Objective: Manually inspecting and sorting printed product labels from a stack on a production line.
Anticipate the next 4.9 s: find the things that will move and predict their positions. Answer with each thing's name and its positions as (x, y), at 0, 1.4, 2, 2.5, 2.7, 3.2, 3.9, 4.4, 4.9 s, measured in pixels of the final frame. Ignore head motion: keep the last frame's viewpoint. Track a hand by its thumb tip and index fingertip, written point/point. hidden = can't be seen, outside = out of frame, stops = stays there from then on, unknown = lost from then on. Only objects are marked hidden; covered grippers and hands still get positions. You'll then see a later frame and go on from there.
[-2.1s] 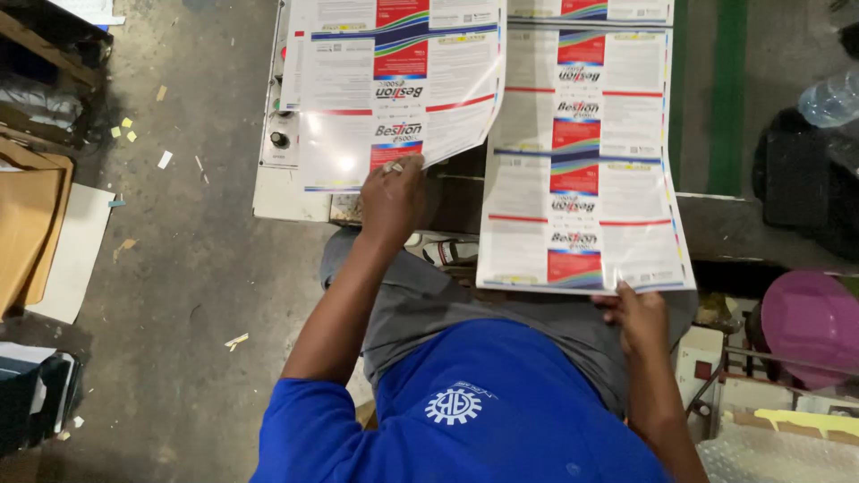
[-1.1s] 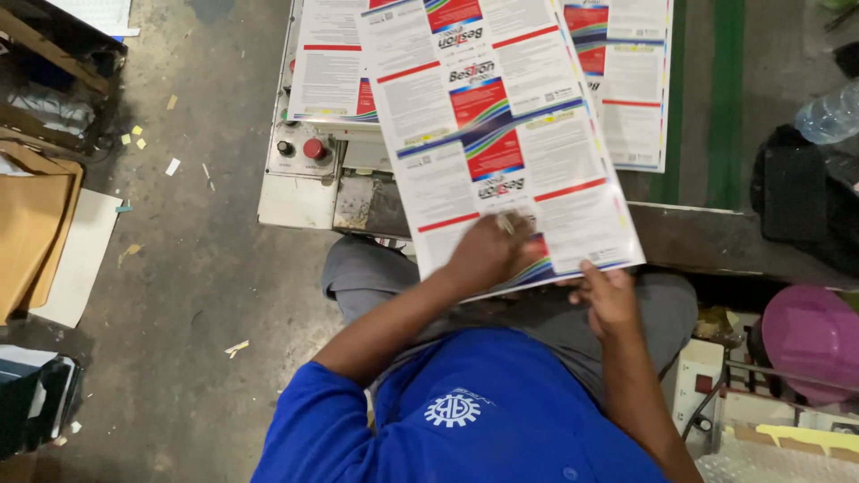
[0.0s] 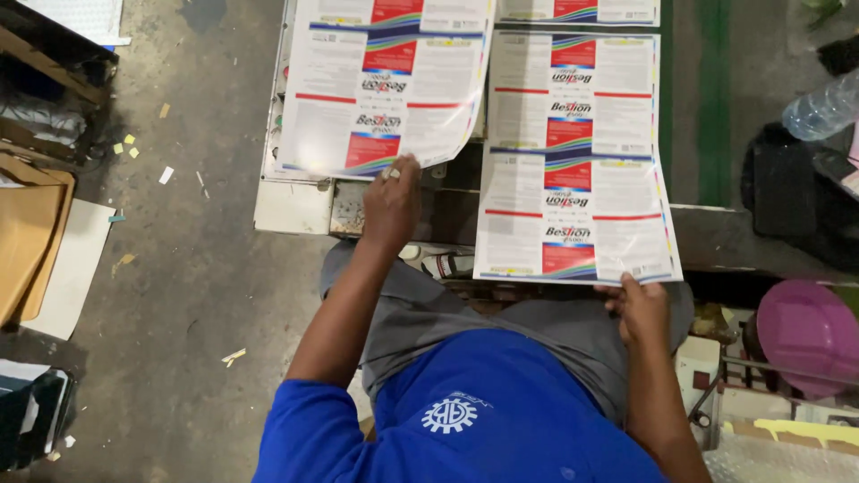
printed label sheet: (570, 154) outside outside hidden hidden hidden hidden hidden hidden
printed label sheet: (393, 32) (558, 161) (589, 174) (578, 88) (614, 13) (614, 13) (614, 13) hidden hidden
printed label sheet: hidden outside (398, 27) (390, 36) (406, 62) (508, 120) (594, 174) (587, 102) outside
printed label sheet: hidden hidden hidden hidden hidden (360, 19) (408, 45) (406, 51) (474, 105)
left hand: (413, 176)/(415, 165) (448, 162)/(449, 143) (413, 156)/(414, 154) (401, 164)/(404, 156) (453, 202)/(454, 184) (477, 198)/(472, 176) (421, 182)/(421, 169) (410, 177)/(414, 160) (539, 258)/(531, 228)
right hand: (625, 274)/(621, 266) (622, 278)/(618, 267) (634, 290)/(630, 280) (631, 192)/(622, 190) (580, 227)/(578, 216) (588, 240)/(582, 234) (634, 301)/(632, 291) (618, 221)/(613, 217) (548, 237)/(537, 231)

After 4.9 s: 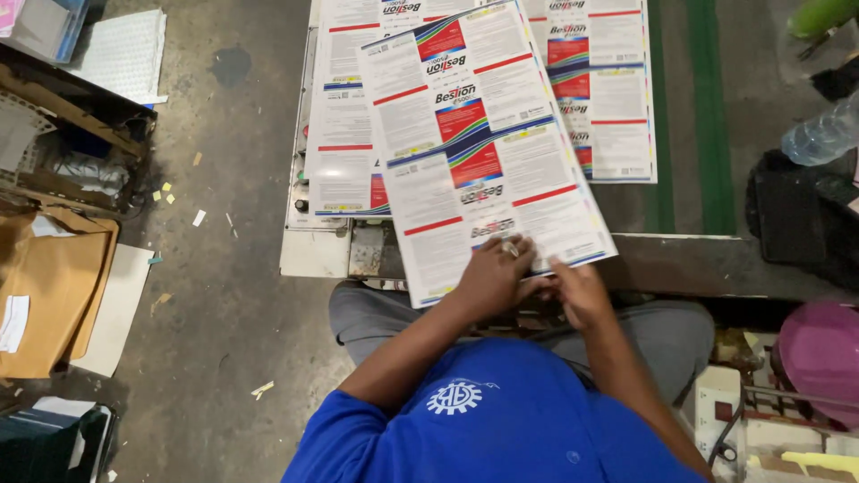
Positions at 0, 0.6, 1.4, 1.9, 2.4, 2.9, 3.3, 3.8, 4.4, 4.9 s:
printed label sheet: (470, 141) (587, 186) (574, 137) (570, 23) (570, 23) (570, 23) hidden hidden hidden hidden
printed label sheet: (346, 89) (402, 86) (403, 91) (457, 143) (556, 158) (590, 190) (567, 140) (543, 72) stops
printed label sheet: hidden hidden hidden (345, 88) (345, 88) (402, 84) (399, 90) (441, 129) (553, 145) (604, 196)
printed label sheet: hidden hidden hidden hidden hidden hidden hidden (336, 97) (336, 97) (402, 98)
left hand: (541, 280)/(532, 251) (427, 220)/(421, 191) (407, 202)/(410, 188) (532, 285)/(524, 261) (450, 230)/(429, 189) (422, 197)/(416, 201) (418, 213)/(420, 206) (500, 258)/(506, 237) (449, 237)/(427, 197) (422, 213)/(420, 212)
right hand: (552, 260)/(542, 255) (655, 315)/(653, 309) (623, 238)/(618, 234) (540, 272)/(530, 260) (637, 290)/(632, 284) (645, 319)/(640, 312) (625, 238)/(619, 236) (552, 269)/(545, 255) (648, 273)/(646, 268) (667, 316)/(663, 310)

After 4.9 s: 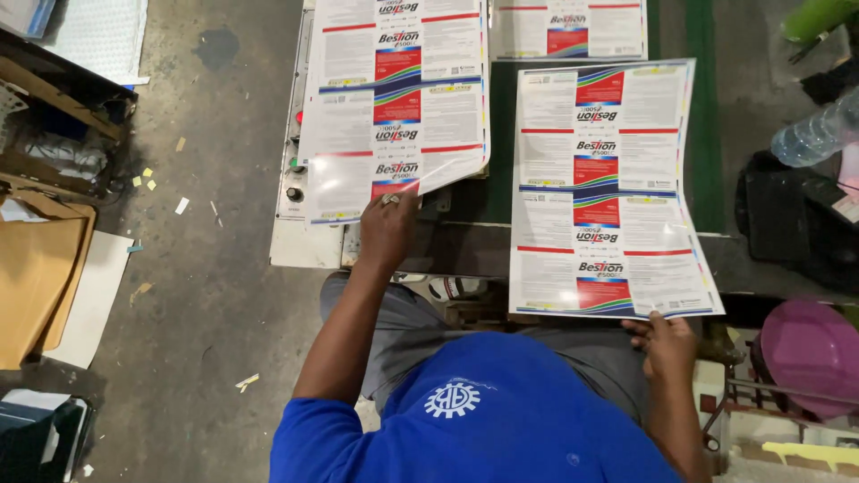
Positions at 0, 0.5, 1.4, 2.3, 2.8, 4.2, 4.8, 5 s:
printed label sheet: (597, 192) (570, 143) outside outside hidden hidden hidden hidden
printed label sheet: (397, 86) (402, 89) (417, 96) (576, 139) (564, 74) outside hidden hidden
printed label sheet: hidden hidden hidden (396, 81) (387, 89) (579, 140) (573, 62) (572, 42)
printed label sheet: hidden hidden hidden hidden hidden (397, 72) (399, 99) (395, 99)
left hand: (415, 204)/(412, 203) (425, 215)/(425, 206) (466, 227)/(473, 204) (423, 217)/(417, 189) (414, 219)/(414, 200) (425, 209)/(421, 183) (417, 215)/(411, 212) (400, 202)/(400, 195)
right hand: (652, 311)/(649, 305) (613, 252)/(607, 248) (528, 227)/(522, 213) (620, 252)/(614, 246) (607, 159)/(598, 159) (649, 249)/(647, 241) (623, 137)/(621, 131) (616, 138)/(613, 136)

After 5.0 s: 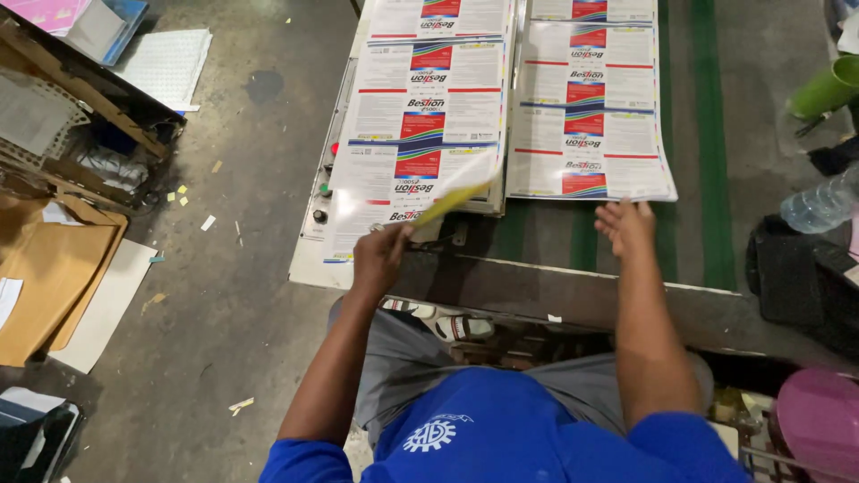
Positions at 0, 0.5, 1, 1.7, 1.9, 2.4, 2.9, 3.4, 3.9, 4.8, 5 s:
printed label sheet: (585, 107) (598, 54) (598, 54) hidden hidden hidden hidden hidden hidden hidden hidden
printed label sheet: (420, 144) (485, 137) (596, 184) (588, 137) (592, 92) (592, 92) (592, 92) (592, 92) hidden hidden hidden
printed label sheet: hidden (389, 142) (445, 135) (410, 136) (410, 138) (515, 153) (581, 201) (585, 160) (577, 83) stops
printed label sheet: hidden hidden hidden hidden hidden (411, 81) (423, 95) (432, 116) (438, 123) (598, 206) (581, 207)
left hand: (413, 235)/(413, 228) (516, 275)/(526, 250) (453, 209)/(433, 175) (424, 261)/(425, 236) (425, 260)/(426, 240) (524, 278)/(520, 253) (431, 221)/(428, 194) (426, 233)/(428, 226) (451, 243)/(457, 227) (445, 220)/(430, 188) (431, 219)/(433, 205)
right hand: (623, 197)/(620, 194) (546, 271)/(537, 253) (661, 293)/(662, 285) (625, 208)/(621, 206) (619, 222)/(616, 223) (586, 284)/(586, 275) (637, 319)/(634, 311) (629, 269)/(624, 264) (599, 240)/(596, 238) (655, 330)/(654, 324) (634, 319)/(631, 312)

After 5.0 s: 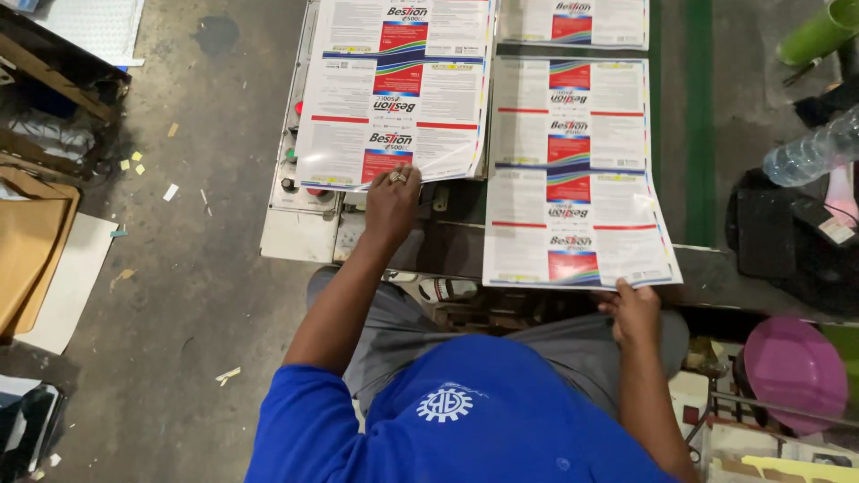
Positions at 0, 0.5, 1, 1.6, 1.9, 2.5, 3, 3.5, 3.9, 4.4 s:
printed label sheet: (569, 168) (572, 101) (671, 78) (671, 78) hidden hidden hidden hidden hidden hidden
printed label sheet: (401, 58) (412, 76) (490, 123) (592, 170) (600, 185) (574, 82) (581, 20) (581, 20) (581, 20) hidden
printed label sheet: hidden hidden (370, 51) (370, 51) (425, 48) (429, 75) (477, 124) (591, 165) (570, 152) (575, 69)
printed label sheet: hidden hidden hidden hidden hidden hidden (391, 25) (391, 25) (402, 52) (408, 87)
left hand: (413, 186)/(414, 171) (416, 198)/(422, 180) (517, 273)/(528, 244) (442, 176)/(421, 133) (416, 172)/(420, 161) (432, 210)/(435, 194) (520, 266)/(529, 241) (442, 184)/(413, 138) (416, 177)/(417, 166) (447, 214)/(454, 196)
right hand: (619, 279)/(616, 272) (612, 213)/(606, 209) (530, 255)/(519, 245) (632, 306)/(635, 295) (648, 308)/(650, 299) (616, 164)/(611, 163) (531, 257)/(519, 245) (652, 288)/(650, 282) (615, 252)/(609, 246) (599, 224)/(597, 216)

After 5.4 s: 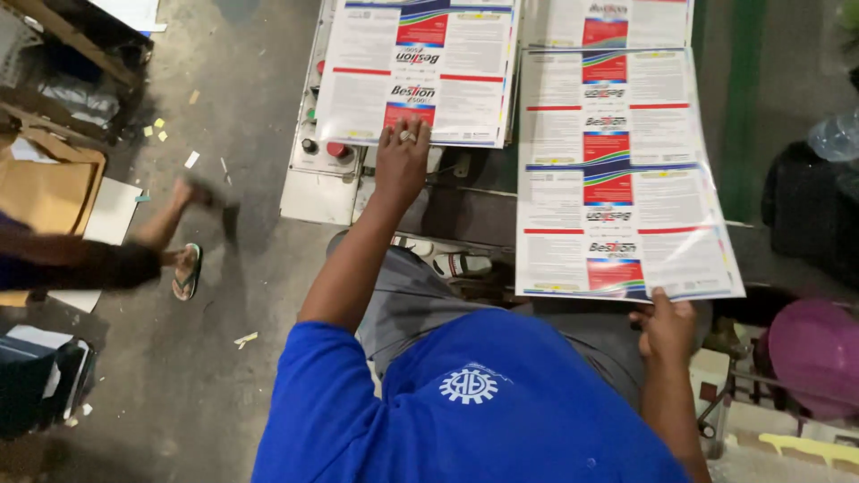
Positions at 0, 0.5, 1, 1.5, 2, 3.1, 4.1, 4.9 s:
printed label sheet: (607, 168) (608, 126) (606, 36) (606, 36) (606, 36) hidden hidden hidden
printed label sheet: (424, 13) (441, 55) (444, 58) (503, 114) (615, 164) (630, 20) (630, 20) hidden
printed label sheet: hidden hidden hidden outside (421, 26) (502, 150) (607, 147) (632, 32)
printed label sheet: hidden hidden hidden hidden hidden outside outside (511, 87)
left hand: (421, 146)/(421, 119) (435, 182)/(439, 173) (449, 192)/(459, 172) (525, 229)/(526, 202) (422, 137)/(419, 107) (529, 295)/(542, 268) (438, 119)/(436, 86) (544, 252)/(551, 225)
right hand: (657, 288)/(656, 282) (626, 229)/(619, 223) (621, 178)/(614, 177) (588, 249)/(583, 241) (665, 294)/(661, 286) (557, 267)/(551, 254) (632, 263)/(628, 254) (549, 247)/(539, 237)

